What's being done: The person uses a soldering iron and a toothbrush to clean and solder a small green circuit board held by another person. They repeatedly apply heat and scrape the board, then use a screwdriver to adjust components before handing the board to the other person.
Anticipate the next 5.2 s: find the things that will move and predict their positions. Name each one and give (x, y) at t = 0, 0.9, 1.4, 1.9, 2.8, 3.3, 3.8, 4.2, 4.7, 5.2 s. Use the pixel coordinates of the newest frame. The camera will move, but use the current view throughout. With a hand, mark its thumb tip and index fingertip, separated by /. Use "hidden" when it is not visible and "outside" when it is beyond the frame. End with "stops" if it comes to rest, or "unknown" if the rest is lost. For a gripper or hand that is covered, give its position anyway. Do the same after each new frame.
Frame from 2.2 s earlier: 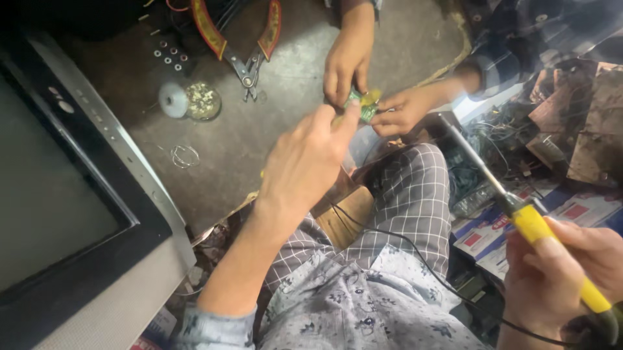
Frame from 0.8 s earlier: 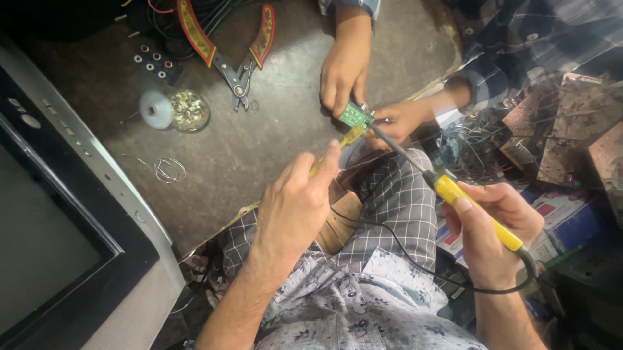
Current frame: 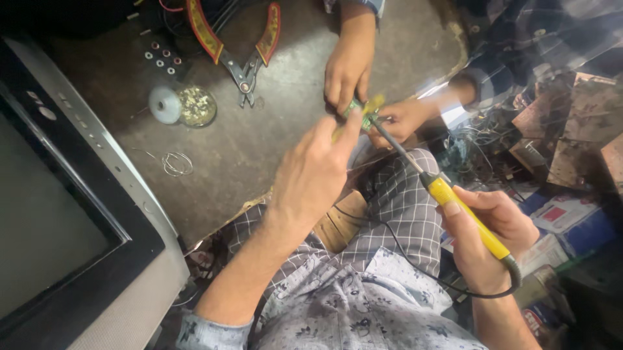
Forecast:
yellow-handled soldering iron: (439, 189) (518, 219) (462, 182) (459, 174) (456, 174) (453, 183) (564, 221) (546, 218) (453, 186) (449, 182)
yellow toothbrush: (366, 110) (341, 166) (340, 130) (337, 127) (334, 128) (362, 130) (355, 163) (348, 198) (339, 173) (336, 168)
left hand: (342, 147)/(358, 108) (322, 203)/(330, 166) (319, 171)/(330, 130) (325, 168)/(326, 129) (329, 166)/(324, 131) (344, 169)/(353, 129) (336, 190)/(351, 154) (314, 220)/(336, 195) (328, 178)/(336, 121) (325, 173)/(335, 119)
right hand: (453, 202)/(457, 195) (540, 239)/(544, 242) (487, 194)/(479, 191) (480, 184)/(472, 178) (474, 187)/(472, 174) (470, 196)/(469, 182) (590, 241)/(581, 228) (569, 239)/(569, 231) (475, 197)/(470, 188) (469, 193)/(466, 182)

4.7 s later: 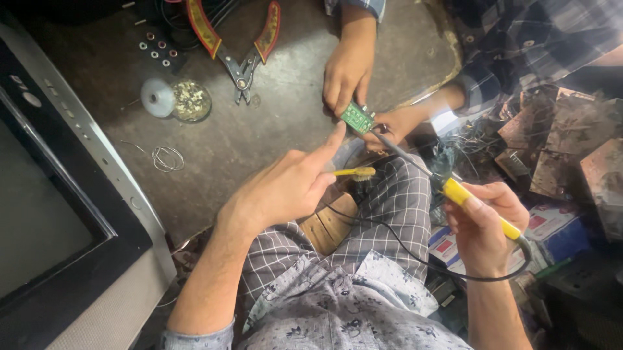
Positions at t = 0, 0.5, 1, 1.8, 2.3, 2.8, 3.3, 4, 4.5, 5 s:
yellow-handled soldering iron: (453, 189) (448, 185) (443, 184) (444, 186) (439, 194) (529, 213) (498, 202) (438, 176) (429, 187) (439, 167)
yellow toothbrush: (343, 173) (339, 167) (339, 166) (355, 121) (349, 148) (340, 154) (337, 198) (345, 166) (342, 168) (340, 164)
left hand: (331, 178)/(341, 121) (328, 172)/(340, 118) (327, 172)/(341, 116) (329, 154)/(345, 118) (327, 181)/(341, 144) (329, 179)/(339, 149) (320, 210)/(323, 166) (332, 175)/(334, 116) (329, 176)/(334, 117) (325, 173)/(331, 118)
right hand: (474, 200)/(470, 191) (468, 196)/(466, 185) (461, 197)/(460, 190) (458, 199)/(458, 191) (454, 205)/(456, 194) (545, 229)/(546, 224) (517, 220)/(517, 217) (455, 186)/(452, 183) (443, 199)/(448, 185) (452, 189)/(451, 168)

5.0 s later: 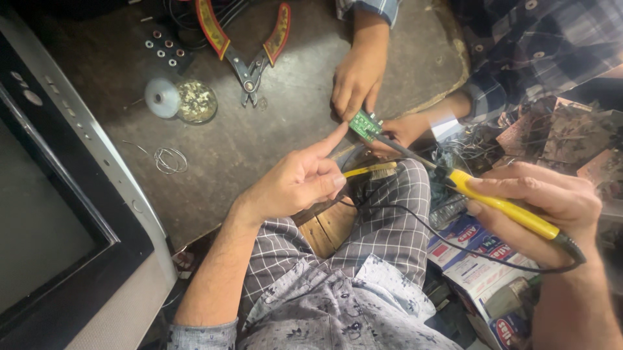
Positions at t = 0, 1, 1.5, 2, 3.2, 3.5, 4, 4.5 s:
yellow-handled soldering iron: (459, 180) (458, 176) (450, 190) (450, 185) (508, 206) (511, 213) (472, 185) (456, 180)
yellow toothbrush: (354, 172) (354, 175) (355, 176) (355, 177) (347, 160) (365, 143) (363, 183) (361, 183)
left hand: (340, 181)/(345, 125) (340, 182)/(347, 125) (341, 184)/(348, 126) (340, 185)/(347, 128) (327, 178)/(348, 148) (330, 170)/(355, 138) (353, 194)/(341, 121) (348, 193)/(345, 119)
right hand: (472, 203)/(472, 182) (474, 192)/(477, 172) (467, 202)/(470, 187) (468, 196)/(465, 183) (526, 217)/(521, 206) (534, 230)/(531, 218) (494, 197)/(487, 191) (474, 191)/(468, 186)

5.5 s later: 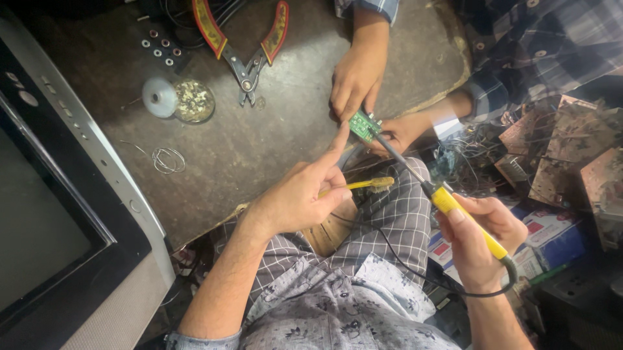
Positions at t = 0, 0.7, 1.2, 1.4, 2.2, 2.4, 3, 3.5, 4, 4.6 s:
yellow-handled soldering iron: (443, 199) (439, 200) (438, 202) (452, 205) (484, 178) (472, 165) (463, 149) (464, 143) (471, 181) (459, 159)
yellow toothbrush: (355, 186) (374, 122) (355, 135) (367, 135) (350, 178) (349, 174) stops
left hand: (345, 196)/(340, 118) (353, 148)/(362, 123) (333, 167)/(348, 134) (339, 166)/(358, 134) (338, 191)/(334, 132) (339, 187)/(335, 126) (342, 184)/(345, 121) stops
right hand: (456, 210)/(453, 202) (453, 211)/(452, 203) (450, 213)/(453, 205) (471, 217)/(472, 214) (509, 192)/(497, 185) (500, 173)/(485, 169) (485, 156)/(479, 151) (489, 145)/(477, 142) (489, 190)/(490, 176) (481, 169)/(474, 159)

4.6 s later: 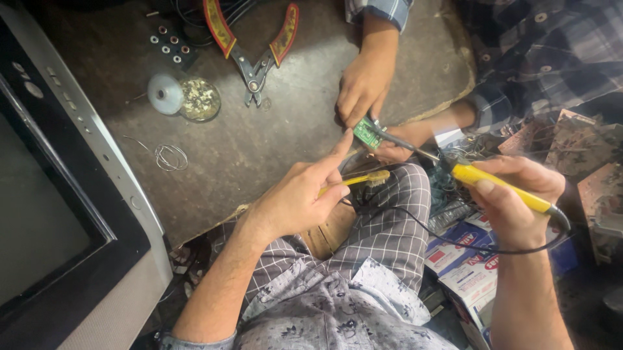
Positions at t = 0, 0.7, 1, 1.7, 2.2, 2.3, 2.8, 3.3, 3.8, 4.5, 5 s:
yellow-handled soldering iron: (463, 172) (466, 162) (463, 164) (480, 176) (524, 199) (522, 188) (461, 167) (456, 167) (455, 167) (456, 170) (540, 208)
yellow toothbrush: (353, 181) (354, 179) (337, 148) (366, 132) (341, 158) (340, 179) (345, 174) (344, 173) (367, 114) (342, 158) (349, 150)
left hand: (343, 191)/(349, 128) (343, 190)/(349, 129) (332, 166)/(339, 123) (338, 173)/(357, 138) (309, 180)/(333, 155) (307, 194)/(331, 176) (336, 185)/(349, 126) (335, 182)/(348, 125) (339, 146)/(360, 112) (321, 177)/(343, 147) (320, 178)/(347, 143)
right hand: (485, 182)/(478, 172) (489, 169)/(480, 164) (486, 172)/(474, 166) (514, 185)/(500, 188) (555, 211)/(546, 207) (547, 204)/(536, 198) (485, 174)/(476, 168) (475, 173)/(471, 168) (475, 174)/(468, 168) (475, 178)/(470, 171) (566, 226)/(560, 215)

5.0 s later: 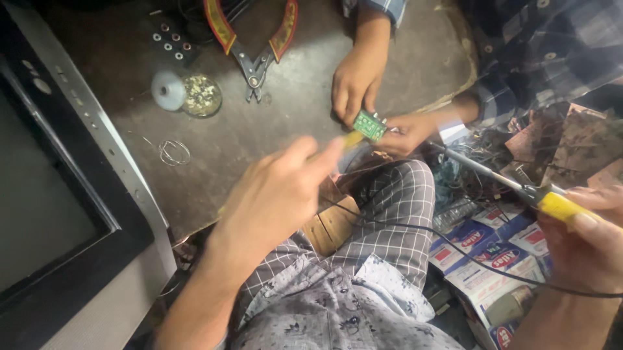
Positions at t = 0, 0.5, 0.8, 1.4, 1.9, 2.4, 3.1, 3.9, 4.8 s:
yellow-handled soldering iron: (551, 204) (503, 150) (481, 128) (473, 116) (472, 112) (470, 112) (470, 115) (565, 137) (457, 186)
yellow toothbrush: (348, 142) (341, 174) (342, 171) (348, 171) (349, 170) (348, 169) (342, 149) (332, 148) (338, 170)
left hand: (318, 171)/(345, 135) (329, 186)/(336, 134) (334, 186)/(340, 122) (341, 183)/(346, 124) (340, 181)/(345, 120) (341, 179)/(346, 122) (330, 166)/(338, 128) (306, 170)/(332, 141) (332, 178)/(347, 123)
right hand: (579, 223)/(573, 212) (538, 164)/(522, 158) (513, 131)/(498, 127) (504, 118)/(490, 111) (502, 115)/(491, 106) (501, 109)/(488, 107) (500, 115)/(488, 110) (590, 142)/(563, 145) (466, 201)/(470, 178)

